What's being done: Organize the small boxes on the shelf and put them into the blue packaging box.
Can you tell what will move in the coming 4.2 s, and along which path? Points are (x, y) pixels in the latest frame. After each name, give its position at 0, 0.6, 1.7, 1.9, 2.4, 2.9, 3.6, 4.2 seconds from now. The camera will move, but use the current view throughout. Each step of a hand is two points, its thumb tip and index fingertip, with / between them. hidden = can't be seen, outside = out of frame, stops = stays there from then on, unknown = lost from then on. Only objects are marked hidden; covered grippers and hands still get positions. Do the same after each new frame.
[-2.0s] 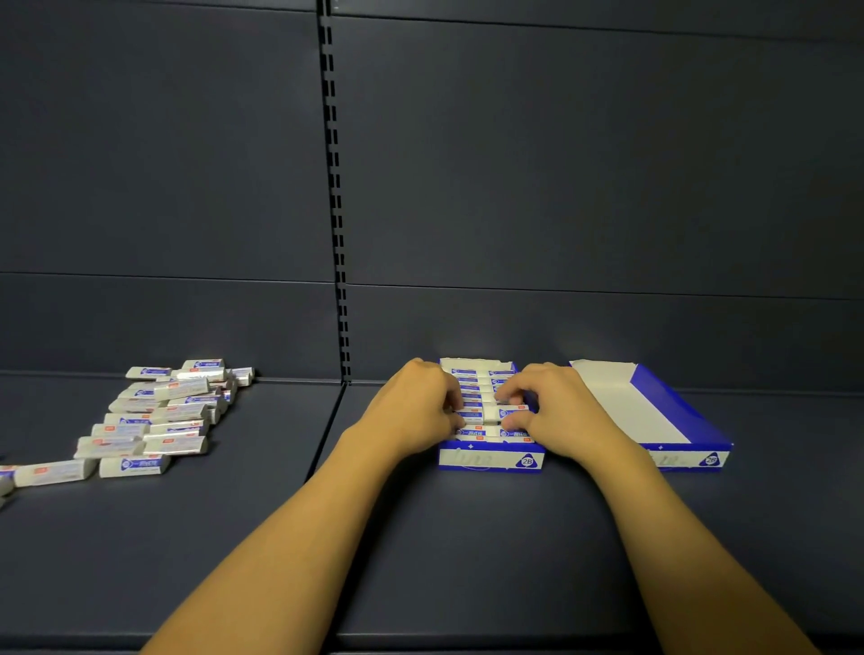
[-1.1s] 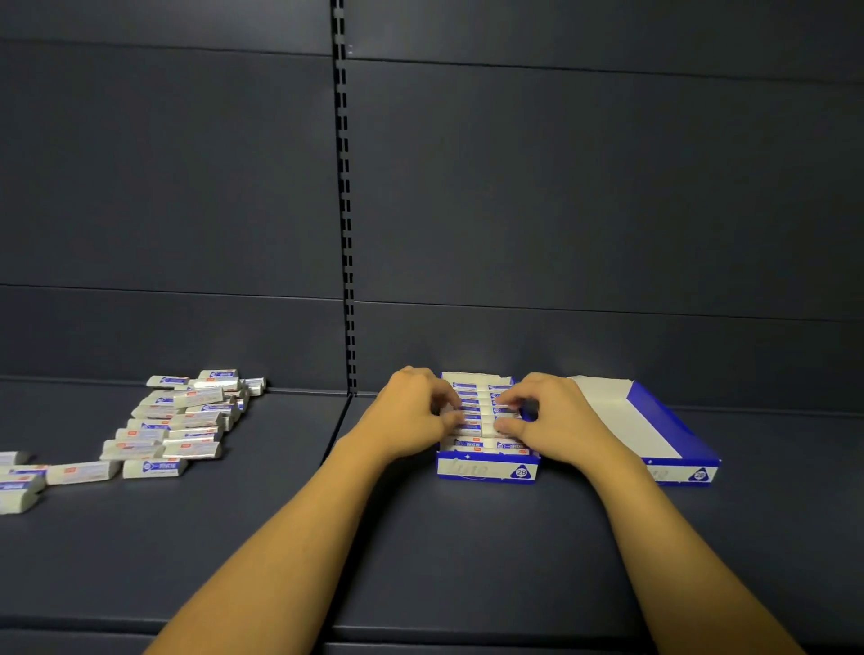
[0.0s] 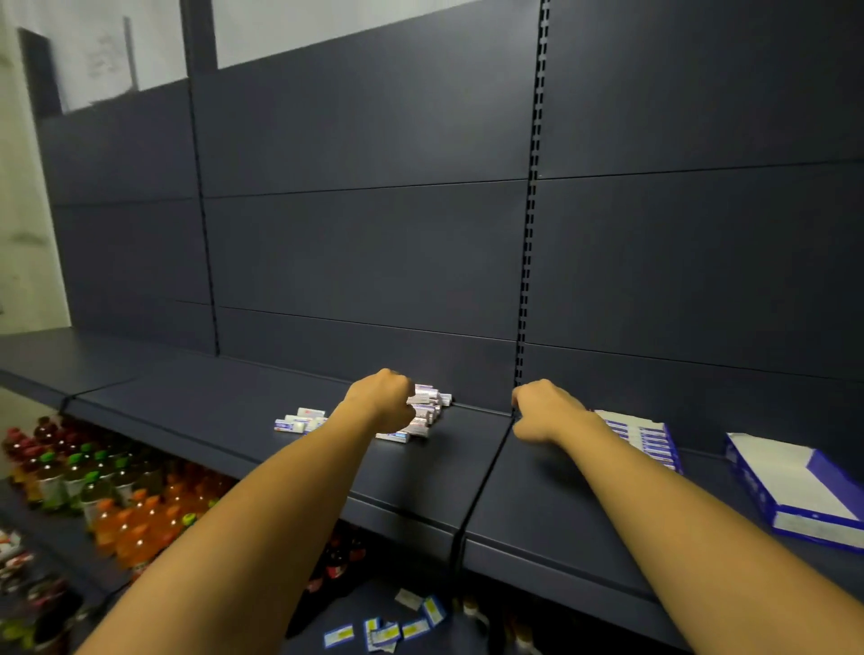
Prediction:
small white and blue box: (389, 387) (389, 387) (389, 387) (390, 387) (394, 390) (366, 375) (359, 372) (411, 364)
small white and blue box: hidden hidden (419, 390) (419, 390) (419, 390) (420, 391) (416, 381) (437, 376)
left hand: (405, 406)/(406, 395) (316, 394)/(320, 390) (372, 379)/(374, 376) (382, 383)/(384, 378) (387, 387)/(384, 384) (355, 374)/(356, 373) (344, 371)/(349, 365) (399, 361)/(407, 354)
right hand: (530, 425)/(525, 418) (420, 416)/(422, 411) (442, 365)/(434, 359) (451, 368)/(442, 362) (436, 383)/(431, 381) (425, 392)/(426, 391) (425, 388)/(426, 381) (450, 379)/(448, 374)

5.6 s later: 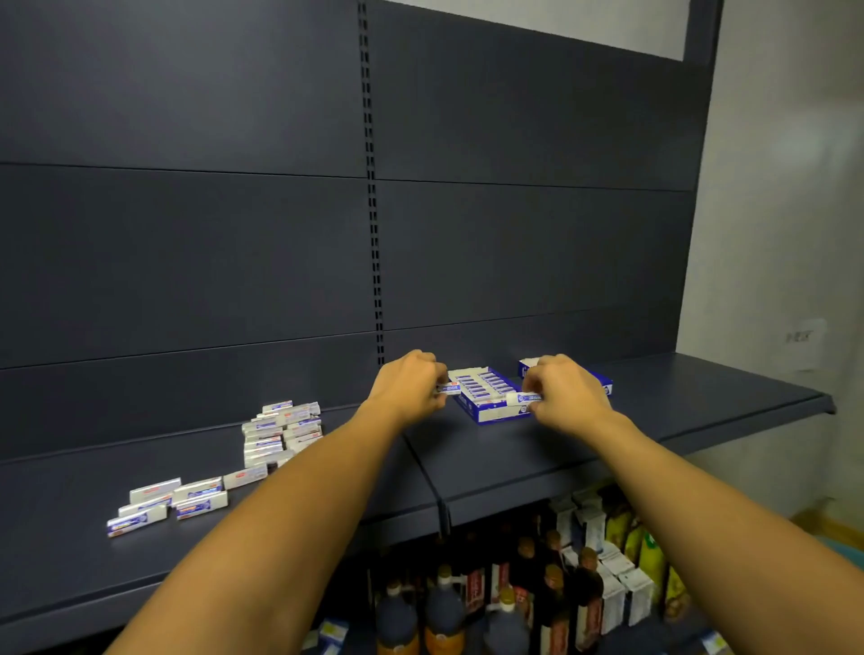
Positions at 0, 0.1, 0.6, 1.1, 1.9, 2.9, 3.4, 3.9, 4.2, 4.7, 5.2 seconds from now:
small white and blue box: (447, 389) (456, 390) (480, 373) (471, 357) (488, 385) (488, 397) (490, 398) (490, 398) (491, 396) (492, 398) hidden
small white and blue box: (522, 398) (532, 399) (541, 380) (514, 355) (510, 373) (510, 385) (509, 390) (510, 393) (511, 391) (513, 393) hidden
left hand: (445, 388)/(444, 376) (456, 388)/(454, 374) (480, 375)/(477, 361) (471, 359)/(468, 350) (489, 390)/(480, 384) (486, 403)/(480, 394) (483, 400)/(478, 396) (484, 400)/(478, 397) (482, 396)/(479, 393) (431, 380)/(431, 378) (350, 392)/(344, 394)
right hand: (530, 401)/(525, 386) (537, 402)/(534, 388) (542, 385)/(541, 374) (513, 360)/(512, 349) (505, 381)/(507, 369) (507, 393)/(506, 382) (508, 400)/(505, 387) (507, 402)/(505, 389) (509, 397)/(507, 386) (489, 367)/(483, 362) (462, 383)/(449, 379)

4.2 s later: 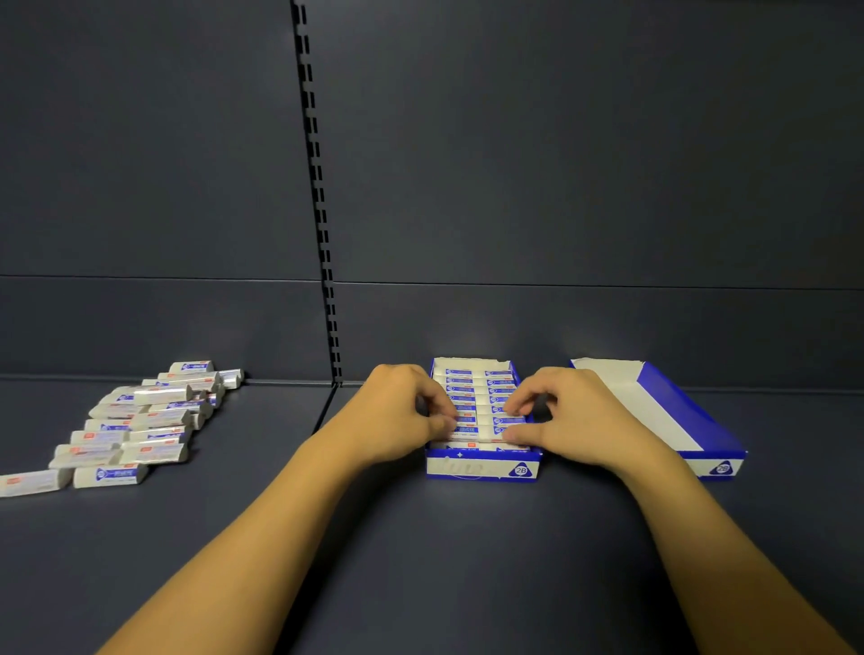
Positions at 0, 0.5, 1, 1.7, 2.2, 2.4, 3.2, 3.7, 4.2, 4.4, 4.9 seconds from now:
left hand: (453, 421)/(452, 415) (357, 381)/(369, 375) (153, 393)/(164, 389) outside outside outside outside outside outside outside outside
right hand: (504, 436)/(508, 412) (470, 376)/(460, 365) (400, 400)/(388, 386) (139, 423)/(145, 411) outside outside outside outside outside outside outside

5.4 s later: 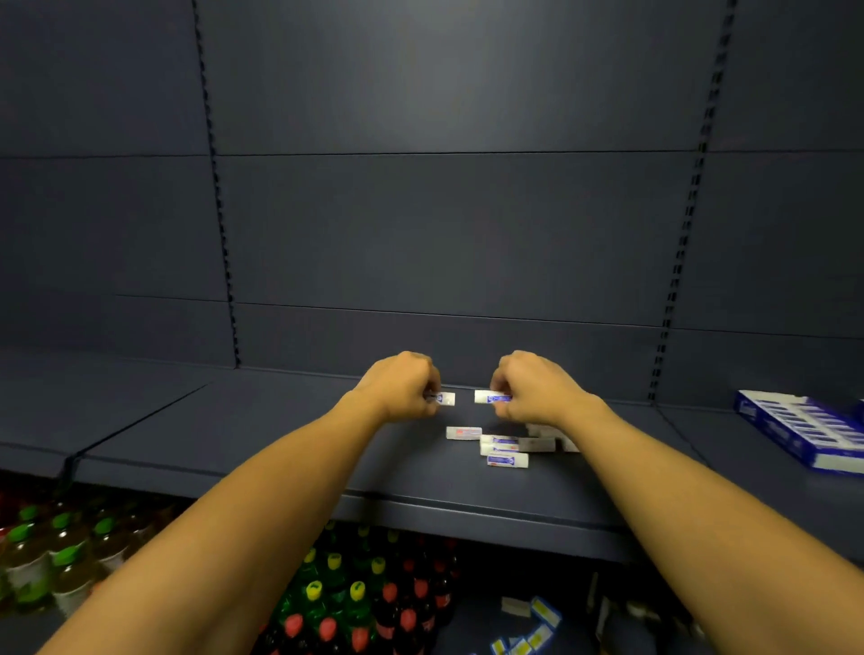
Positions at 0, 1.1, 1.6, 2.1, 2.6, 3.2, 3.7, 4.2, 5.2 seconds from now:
small white and blue box: (441, 398) (716, 428) (802, 445) (798, 408) (795, 402) (788, 403) (791, 404) (799, 422) (811, 420)
small white and blue box: (493, 397) (832, 453) outside outside outside (849, 412) (851, 408) (854, 407) (863, 406)
left hand: (433, 400)/(433, 392) (710, 429)/(707, 420) (798, 444)/(789, 431) (805, 412)/(789, 398) (801, 408)/(796, 398) (796, 411)/(791, 398) (803, 408)/(779, 402) (798, 408)/(776, 405) (817, 424)/(809, 415)
right hand: (501, 406)/(497, 397) (850, 467)/(839, 457) outside outside outside/(861, 405) (854, 420)/(845, 407) (853, 415)/(846, 403) (858, 415)/(851, 403) outside/(862, 403)

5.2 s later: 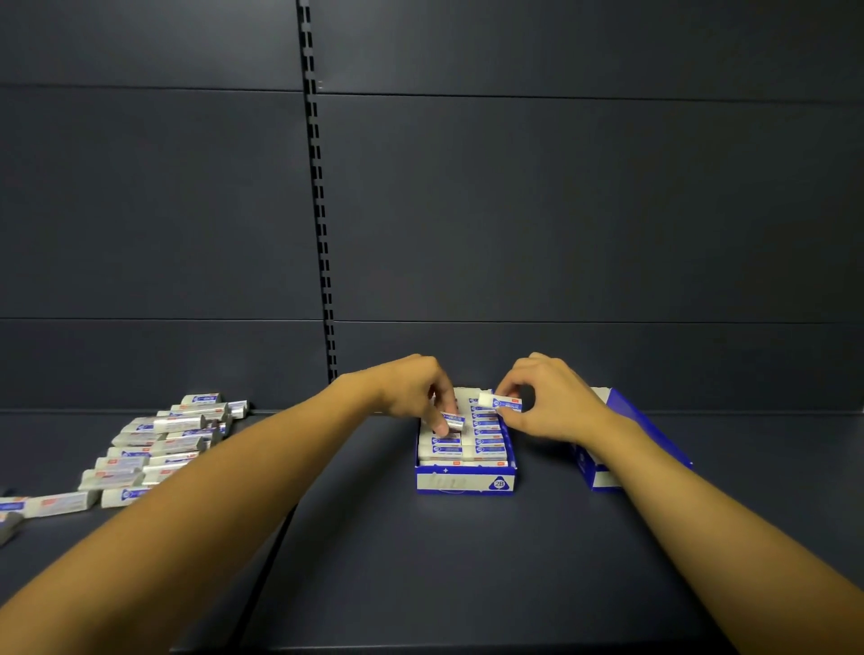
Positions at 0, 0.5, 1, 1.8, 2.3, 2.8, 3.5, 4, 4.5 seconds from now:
small white and blue box: (450, 421) (447, 445) (450, 458) (448, 458) (443, 459) (443, 459) (443, 459) (443, 459) hidden
small white and blue box: (499, 401) (494, 411) (489, 409) (490, 416) (485, 434) (488, 457) (490, 458) (490, 458) hidden
left hand: (447, 428)/(451, 415) (443, 448)/(437, 435) (445, 456)/(444, 450) (441, 453)/(441, 445) (437, 447)/(438, 434) (417, 420)/(421, 411) (414, 374)/(419, 375) (411, 407)/(412, 417) (421, 410)/(427, 428)
right hand: (495, 412)/(496, 398) (491, 419)/(492, 408) (488, 417)/(489, 407) (486, 423)/(488, 414) (486, 441)/(488, 432) (495, 462)/(492, 455) (488, 393)/(486, 372) (489, 424)/(500, 408) (495, 410)/(498, 414)

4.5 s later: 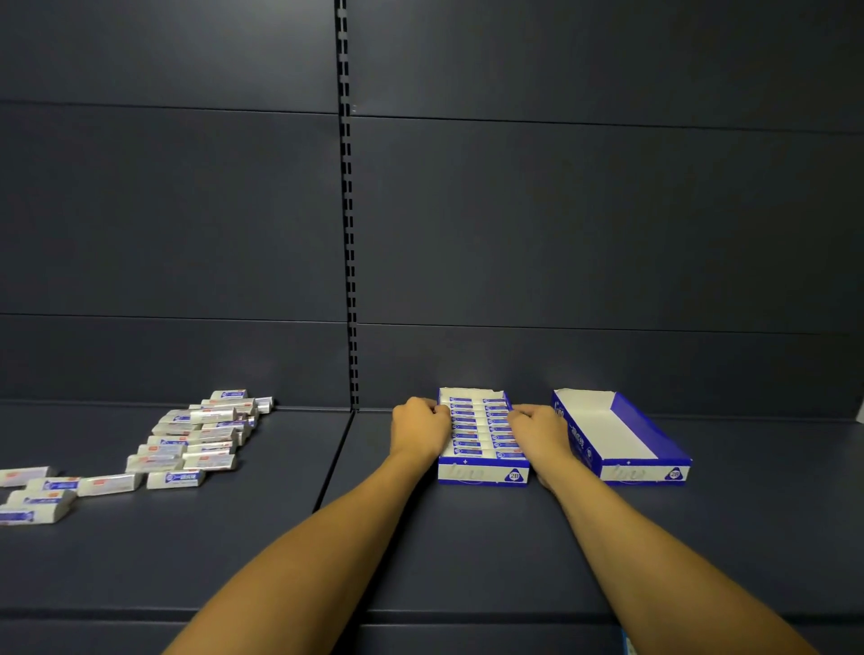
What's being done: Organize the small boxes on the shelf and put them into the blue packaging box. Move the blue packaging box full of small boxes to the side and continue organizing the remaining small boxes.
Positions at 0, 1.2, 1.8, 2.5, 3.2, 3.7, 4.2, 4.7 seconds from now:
blue box filled with small boxes: (481, 436) (579, 395) (699, 403) (715, 434) (730, 444) stops
empty blue packaging box: (618, 436) (618, 436) (618, 436) (618, 436) (618, 436) (618, 436) (616, 437) (582, 403)
left hand: (437, 408)/(442, 425) (524, 354)/(524, 373) (638, 363)/(640, 380) (676, 382)/(671, 398) (694, 404)/(694, 417) (560, 382)/(579, 403) (566, 417)/(577, 424) (528, 385)/(545, 397)
right hand: (506, 410)/(509, 414) (591, 362)/(606, 377) (710, 367)/(720, 380) (734, 406)/(740, 420) (751, 409)/(764, 427) (686, 387)/(674, 393) (646, 424)/(645, 430) (615, 391)/(601, 396)

